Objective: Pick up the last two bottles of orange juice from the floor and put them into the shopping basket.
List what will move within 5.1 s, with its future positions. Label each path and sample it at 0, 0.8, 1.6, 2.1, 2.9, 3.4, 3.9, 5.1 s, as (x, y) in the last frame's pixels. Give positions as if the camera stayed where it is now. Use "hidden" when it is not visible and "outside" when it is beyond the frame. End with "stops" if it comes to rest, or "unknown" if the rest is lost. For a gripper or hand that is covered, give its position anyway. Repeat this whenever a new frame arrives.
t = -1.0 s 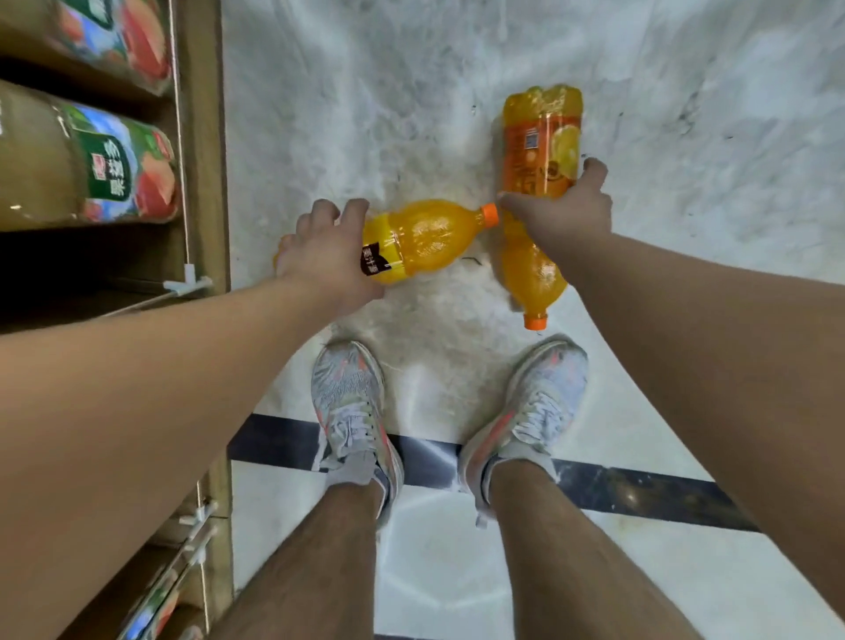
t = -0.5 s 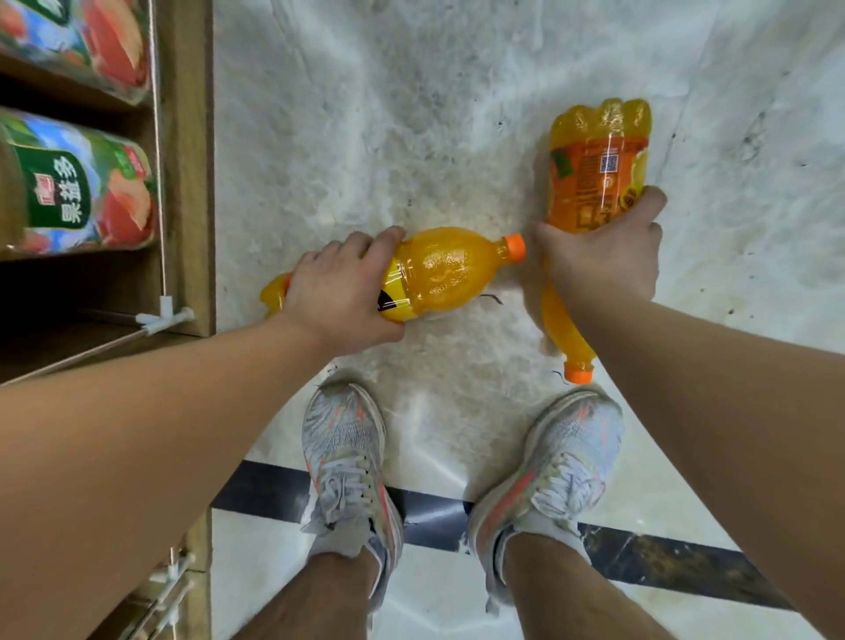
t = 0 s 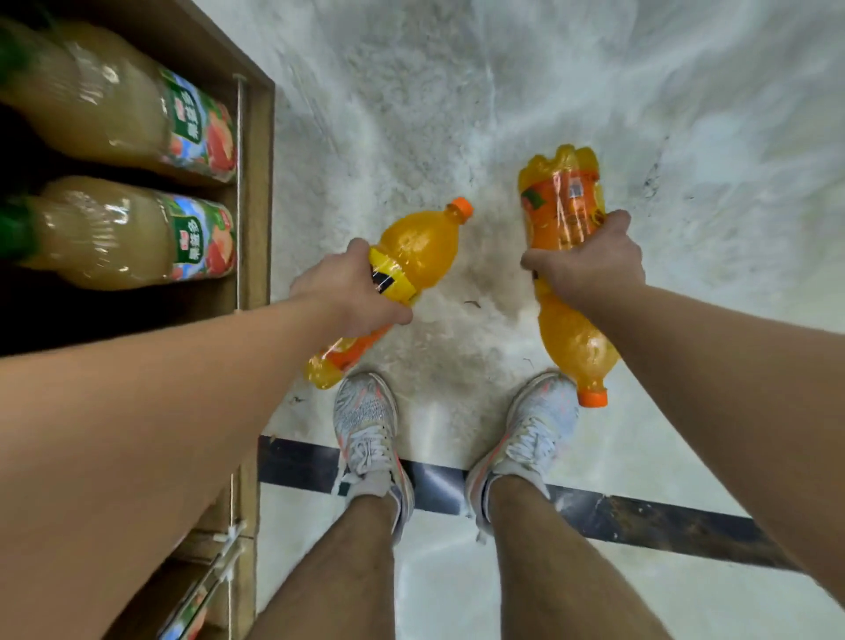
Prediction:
orange juice bottle with orange cap: (389, 289) hidden hidden hidden hidden hidden hidden outside
orange juice bottle with orange cap: (572, 271) hidden hidden hidden hidden hidden hidden outside

